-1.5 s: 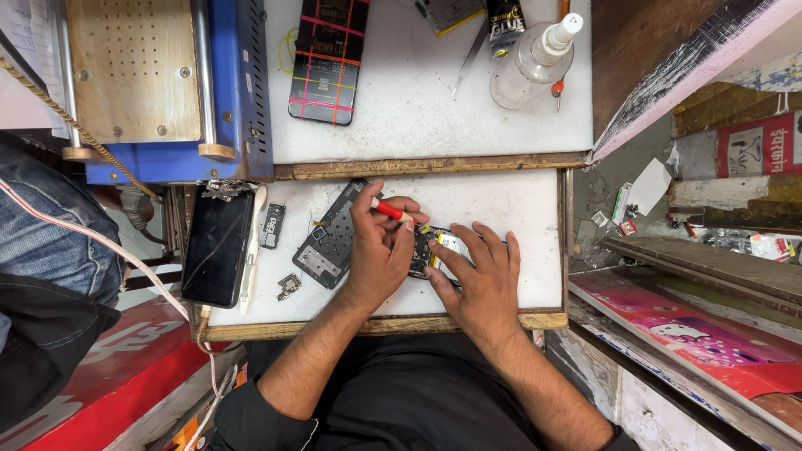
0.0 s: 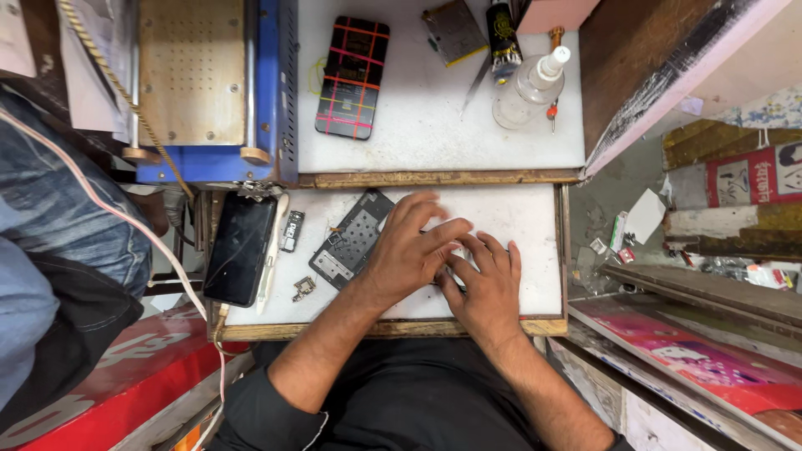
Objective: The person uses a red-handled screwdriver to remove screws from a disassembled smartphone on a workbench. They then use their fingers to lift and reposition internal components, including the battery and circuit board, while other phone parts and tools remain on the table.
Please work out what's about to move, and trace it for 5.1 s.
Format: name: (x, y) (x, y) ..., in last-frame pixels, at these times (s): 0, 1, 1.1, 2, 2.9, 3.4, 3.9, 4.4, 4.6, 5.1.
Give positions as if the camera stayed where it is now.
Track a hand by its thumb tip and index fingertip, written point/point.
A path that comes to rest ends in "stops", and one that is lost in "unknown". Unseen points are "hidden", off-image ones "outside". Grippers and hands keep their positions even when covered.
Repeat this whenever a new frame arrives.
red-handled screwdriver: hidden hidden hidden hidden (421, 294) (423, 252) (408, 263) (393, 273) (387, 278) (297, 269)
opened smartphone with exposed battery: (454, 258) (453, 256) (451, 258) (459, 263) (447, 266) (449, 260) (448, 254) (417, 271) (413, 273) (410, 272)
left hand: (452, 247)/(463, 225) (445, 251)/(462, 229) (449, 242)/(468, 223) (443, 248)/(473, 234) (422, 305)/(420, 279) (423, 260)/(424, 239) (454, 297)/(436, 252) (404, 311)/(406, 273) (397, 291)/(387, 264) (305, 273)/(306, 262)
right hand: (444, 277)/(448, 258) (441, 274)/(445, 257) (442, 274)/(445, 257) (446, 277)/(449, 258) (456, 298)/(467, 252) (459, 309)/(463, 283) (486, 268)/(483, 250) (448, 276)/(442, 251) (445, 278)/(438, 251) (432, 288)/(439, 250)

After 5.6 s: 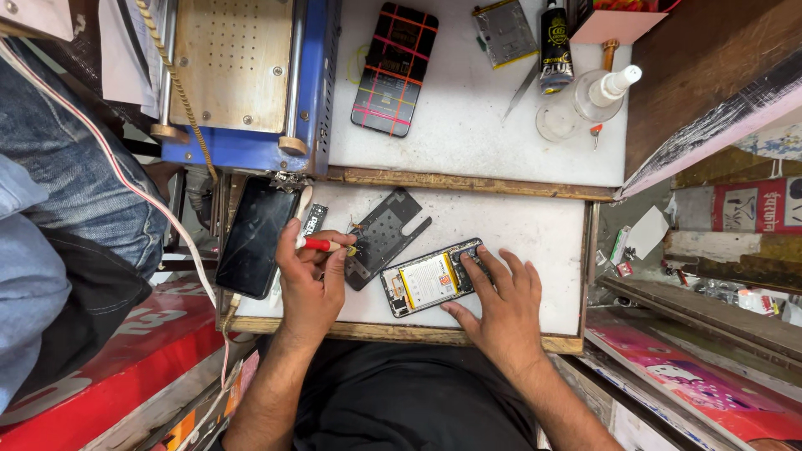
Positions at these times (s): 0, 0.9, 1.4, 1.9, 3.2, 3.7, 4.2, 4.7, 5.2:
red-handled screwdriver: (322, 244) (330, 244) (415, 230) (416, 230) hidden hidden hidden hidden hidden
left hand: (341, 253)/(299, 222) (352, 249)/(310, 222) (439, 241)/(403, 201) (436, 240)/(404, 203) (460, 258)/(482, 254) (473, 257)/(497, 231) (462, 255)/(483, 225) (467, 249)/(486, 223) (465, 253)/(483, 232)

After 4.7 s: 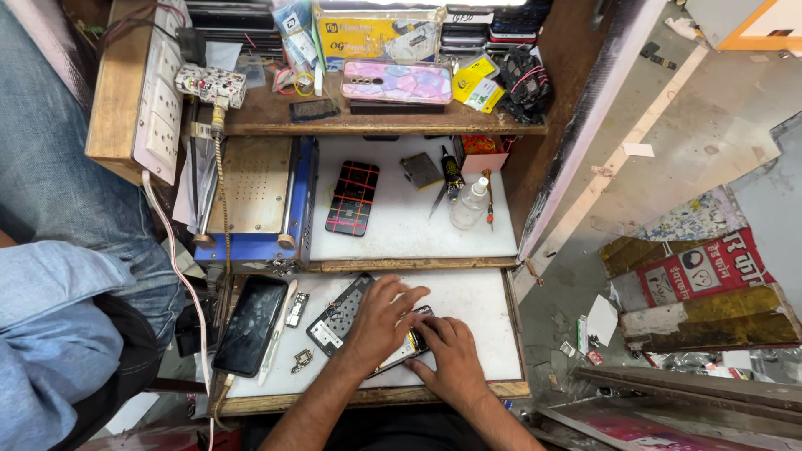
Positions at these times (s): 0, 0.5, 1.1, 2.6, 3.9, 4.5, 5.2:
red-handled screwdriver: hidden hidden hidden (301, 336) (395, 314) hidden hidden
left hand: (416, 314)/(424, 289) (416, 318)/(425, 297) (410, 323)/(433, 303) (313, 340)/(280, 316) (408, 321)/(392, 295) (410, 325)/(421, 314) (411, 316)/(417, 296)
right hand: (410, 364)/(419, 322) (411, 366)/(419, 321) (413, 367)/(421, 326) (455, 345)/(458, 315) (441, 352)/(443, 318) stops

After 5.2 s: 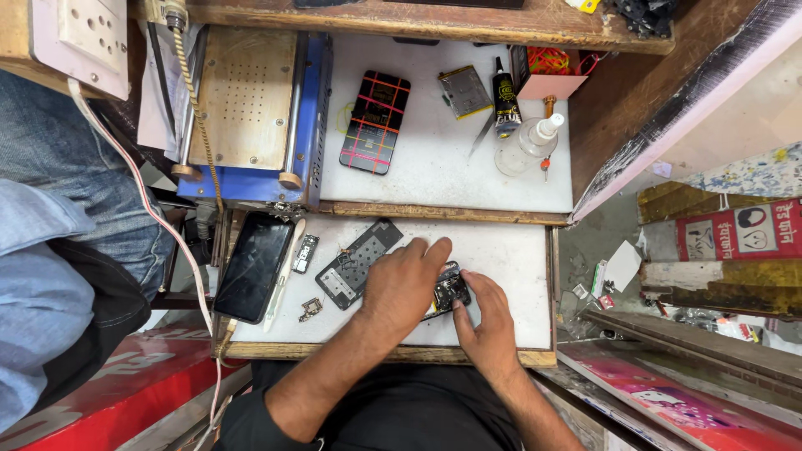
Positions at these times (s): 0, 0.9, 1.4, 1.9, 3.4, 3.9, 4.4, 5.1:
red-handled screwdriver: hidden hidden hidden (412, 263) (304, 278) (297, 284) (416, 277) (356, 270)
small oblong camera module: hidden hidden hidden hidden (443, 274) (415, 248) (422, 245) (422, 245)
left hand: (431, 270)/(441, 248) (426, 273)/(452, 255) (426, 274)/(453, 254) (426, 268)/(414, 238) (319, 277)/(297, 254) (311, 285)/(284, 257) (425, 284)/(418, 253) (366, 275)/(336, 239)
right hand: (458, 305)/(465, 274) (457, 303)/(464, 272) (453, 302)/(464, 268) (456, 297)/(454, 266) (457, 266)/(455, 259) (426, 242)/(429, 234) (474, 255)/(472, 244) (490, 264)/(488, 253)

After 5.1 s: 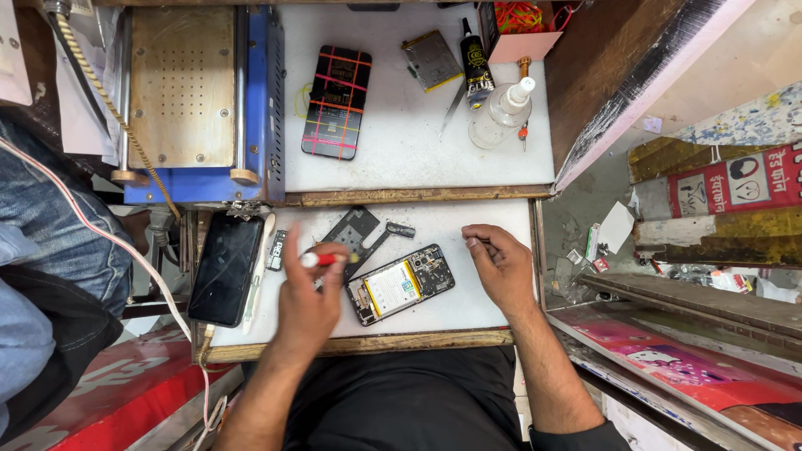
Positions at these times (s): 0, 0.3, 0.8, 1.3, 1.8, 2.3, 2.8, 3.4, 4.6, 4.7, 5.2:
red-handled screwdriver: (327, 259) (283, 261) (283, 257) (278, 251) hidden hidden hidden (294, 252) stops
left hand: (338, 264)/(302, 228) (296, 262)/(292, 250) (297, 261)/(295, 253) (288, 268)/(269, 255) (329, 241)/(313, 241) (330, 222)/(320, 226) (312, 235)/(317, 218) (312, 258)/(309, 250) (403, 263)/(407, 254) (400, 263)/(403, 253) (424, 264)/(425, 254)

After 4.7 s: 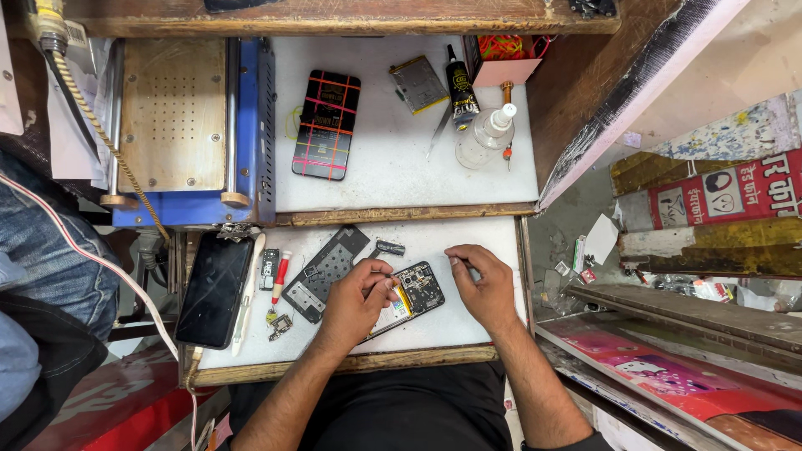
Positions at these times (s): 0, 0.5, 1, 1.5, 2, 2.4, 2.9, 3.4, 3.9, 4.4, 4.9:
red-handled screwdriver: (281, 276) (281, 276) (281, 276) (281, 276) (281, 276) (281, 276) (281, 276) (281, 276) (273, 272) (265, 269) (418, 285)
tiny square camera component: hidden hidden hidden hidden hidden hidden hidden (402, 275) (352, 265) stops
left hand: (388, 282)/(391, 272) (411, 283)/(413, 273) (425, 278)/(426, 270) (412, 282)/(417, 267) (422, 278)/(421, 271) (412, 277)/(409, 270) (403, 282)/(399, 278) (399, 278)/(397, 274) (302, 264)/(296, 259) (274, 286)/(257, 273) (427, 299)/(416, 264)
right hand: (454, 260)/(450, 251) (456, 260)/(451, 252) (456, 260)/(451, 251) (456, 260)/(450, 252) (441, 313)/(436, 279) (439, 316)/(432, 277) (439, 317)/(430, 275) (436, 315)/(429, 276) (432, 315)/(428, 277) (438, 312)/(428, 275) (440, 311)/(428, 275)

